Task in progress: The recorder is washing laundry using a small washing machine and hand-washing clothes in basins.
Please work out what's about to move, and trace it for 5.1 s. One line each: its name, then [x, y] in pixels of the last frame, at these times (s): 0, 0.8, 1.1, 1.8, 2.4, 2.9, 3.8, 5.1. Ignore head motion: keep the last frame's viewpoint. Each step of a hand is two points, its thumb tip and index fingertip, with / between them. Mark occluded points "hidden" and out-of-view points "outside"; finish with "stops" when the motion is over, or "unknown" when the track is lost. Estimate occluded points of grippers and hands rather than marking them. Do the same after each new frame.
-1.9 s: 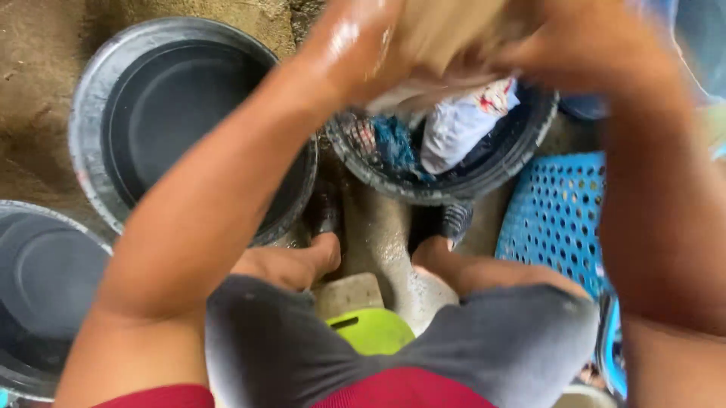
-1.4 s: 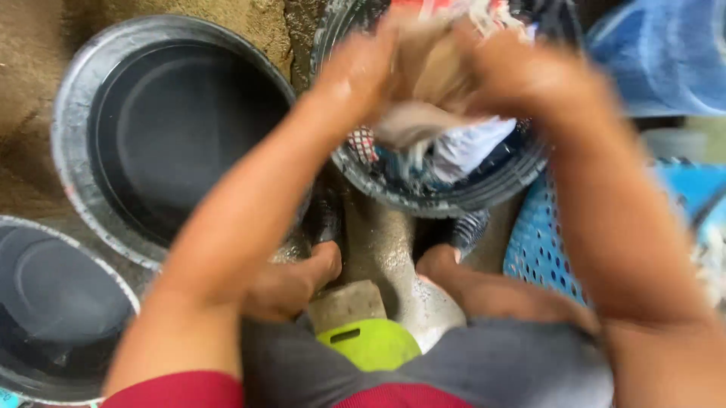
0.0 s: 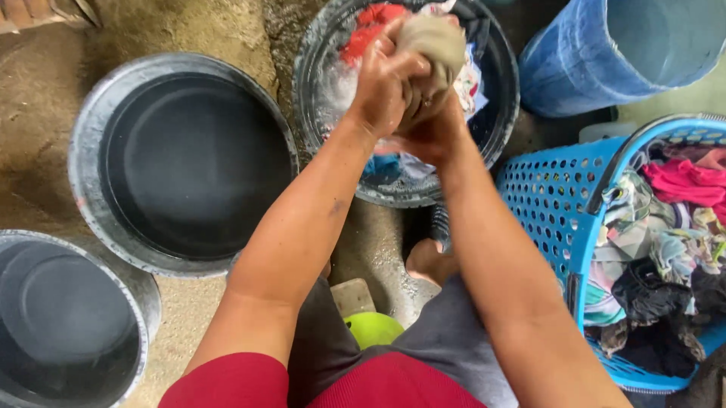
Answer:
beige garment: [431, 57] [413, 53] [390, 57] [281, 125] [228, 159] [216, 142] stops
red-and-white checked underwear with navy waistband: [343, 152] [343, 152] [343, 152] [343, 152] [343, 138] [344, 125] [362, 152] [400, 72]
left hand: [416, 68]/[427, 26] [384, 8]/outside [419, 34]/[438, 38] unknown
right hand: [439, 64]/[405, 65] [457, 25]/[433, 22] [380, 79]/[398, 72] [359, 116]/[366, 101] [365, 181]/[352, 156] [349, 111]/[356, 115] [370, 150]/[359, 143] [436, 55]/[396, 57]

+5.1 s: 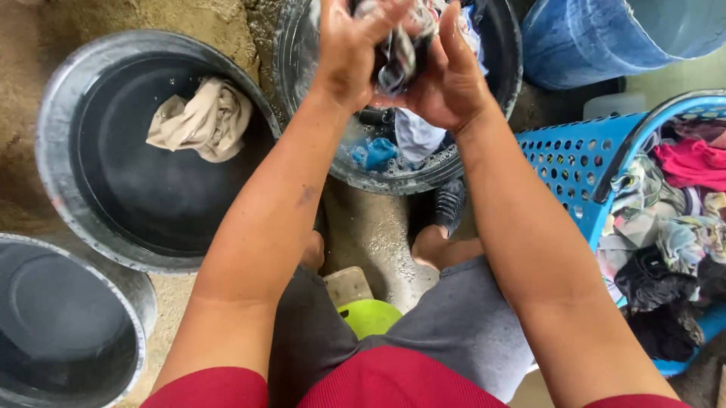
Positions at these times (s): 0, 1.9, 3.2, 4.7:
red-and-white checked underwear with navy waistband: [399, 48] [159, 164] stops
teal blue underwear: [374, 153] [374, 153] [353, 66] [363, 85]
left hand: [400, 4]/outside [290, 103]/[259, 73] [331, 19]/[324, 29] [293, 54]/[299, 40]
right hand: [441, 26]/[394, 27] [359, 122]/[360, 108] [387, 97]/[419, 58] [401, 57]/[399, 34]

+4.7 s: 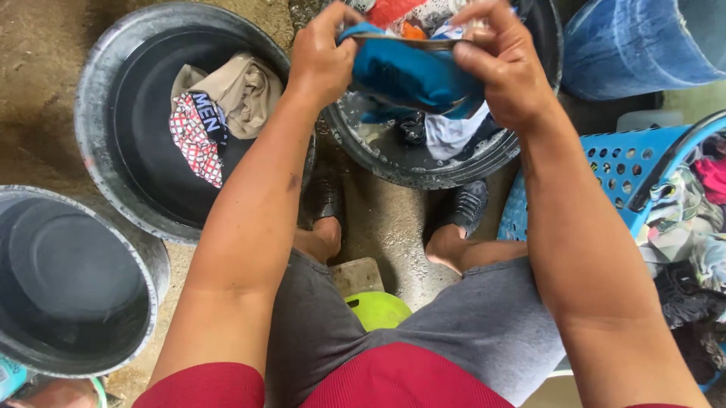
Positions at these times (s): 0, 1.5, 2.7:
teal blue underwear: [414, 74] [471, 30] [437, 9]
left hand: [351, 36]/[359, 22] [358, 76]/outside [434, 93]/outside
right hand: [466, 44]/[468, 20] [513, 80]/[498, 28] outside

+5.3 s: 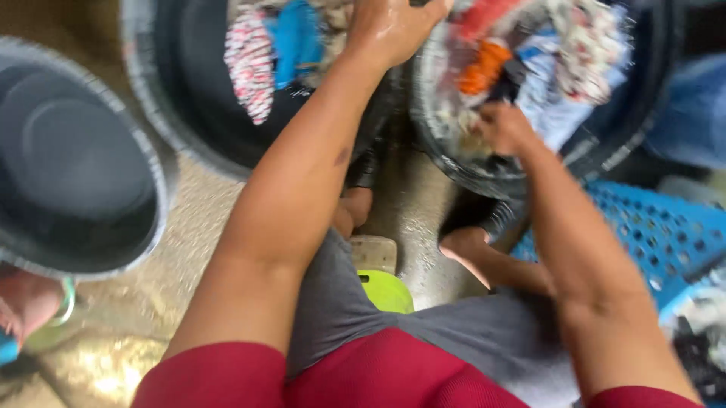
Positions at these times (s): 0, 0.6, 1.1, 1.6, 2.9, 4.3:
pale yellow garment: [471, 134] [442, 116] [533, 101] [572, 67] [494, 109] [460, 113]
right hand: [473, 128]/[483, 128] [454, 130]/[453, 119] [556, 65]/[566, 77] [648, 23]/[628, 46] [529, 131]/[543, 129] [473, 138]/[478, 107]

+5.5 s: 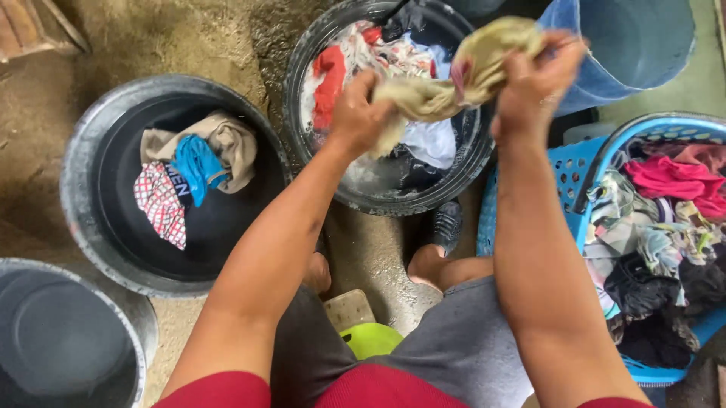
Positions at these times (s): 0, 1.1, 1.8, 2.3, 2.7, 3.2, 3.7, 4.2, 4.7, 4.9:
pale yellow garment: [451, 82] [390, 90] [407, 75] [400, 100] [396, 103] [232, 155] [221, 170] stops
orange garment: [354, 117] [354, 117] [354, 117] [355, 124] [356, 129] [357, 133] [369, 143] [386, 88] [392, 91] [393, 124]
left hand: [393, 105]/[387, 96] [367, 41]/[391, 55] [385, 51]/[384, 53] [410, 59]/[406, 76] [381, 63]/[370, 74] [239, 132]/[213, 128] [312, 132]/[285, 97] [355, 117]/[339, 81] [362, 106]/[359, 58] [367, 85]/[366, 88]
right hand: [504, 51]/[524, 42] [399, 53]/[397, 68] [394, 95]/[398, 63] [362, 125]/[373, 89] [365, 109]/[382, 78] [354, 153]/[356, 123] [386, 112]/[391, 111] [500, 32]/[498, 27] [454, 56]/[451, 69] [453, 58]/[440, 61]

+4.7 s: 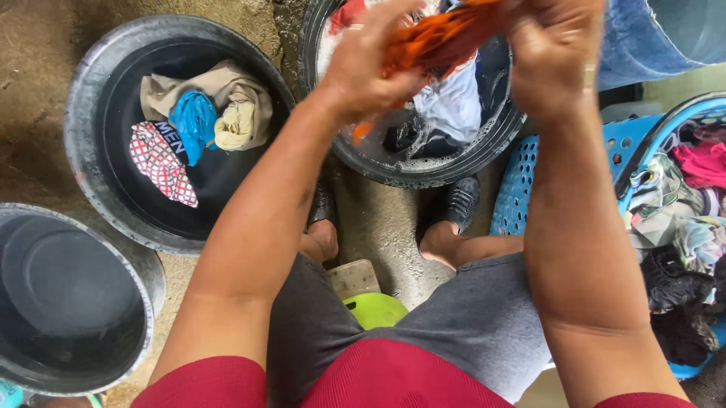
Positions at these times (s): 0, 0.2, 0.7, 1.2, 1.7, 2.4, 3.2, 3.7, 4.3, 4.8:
orange garment: [437, 43] [437, 80] [445, 30] [418, 40] [446, 78] [413, 91] [379, 127] [392, 111] [415, 81] [393, 112]
left hand: [398, 60]/[402, 2] [409, 34]/[406, 38] [462, 77]/[429, 17] [368, 37]/[375, 5] [364, 53]/[371, 13] [364, 106]/[385, 89] [361, 112]/[356, 114] unknown
right hand: [516, 4]/[509, 20] [517, 4]/[502, 7] [490, 22]/[490, 10] outside/[460, 12] [528, 29]/[522, 32] [450, 101]/[464, 48] [405, 129]/[408, 115] unknown

